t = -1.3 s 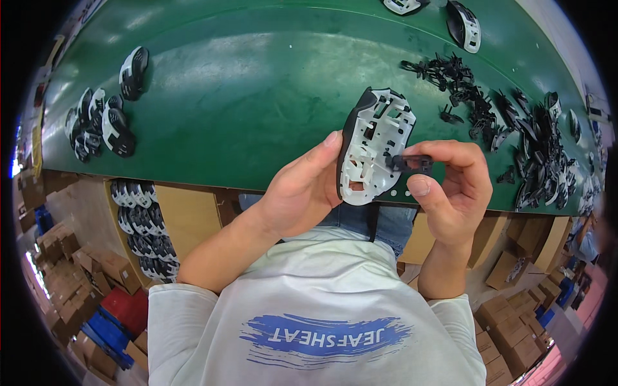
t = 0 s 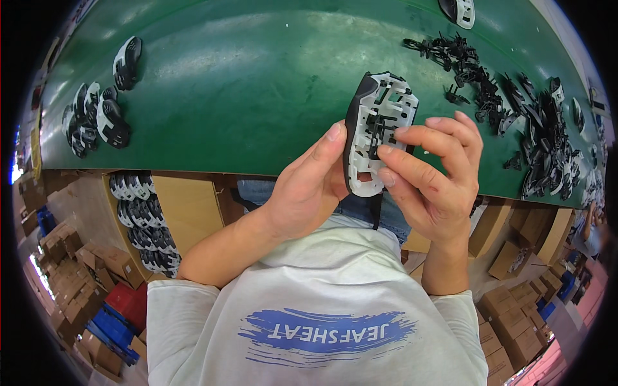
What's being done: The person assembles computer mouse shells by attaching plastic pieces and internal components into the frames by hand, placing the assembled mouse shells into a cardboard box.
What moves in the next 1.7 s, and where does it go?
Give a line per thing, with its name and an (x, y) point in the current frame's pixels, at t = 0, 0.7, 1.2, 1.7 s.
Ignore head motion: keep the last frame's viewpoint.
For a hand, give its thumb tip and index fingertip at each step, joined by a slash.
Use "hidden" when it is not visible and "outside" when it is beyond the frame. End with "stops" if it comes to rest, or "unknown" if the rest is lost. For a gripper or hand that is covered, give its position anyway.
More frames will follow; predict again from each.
black and white mouse shell: (379, 133) (385, 145) (399, 168) (373, 151)
small black plastic insert: (380, 136) (383, 141) (397, 163) (371, 151)
left hand: (329, 122)/(381, 121) (342, 133)/(387, 130) (366, 159)/(390, 132) (356, 164)/(352, 108)
right hand: (385, 171)/(387, 153) (398, 165)/(405, 144) (404, 165)/(425, 122) (378, 177)/(397, 115)

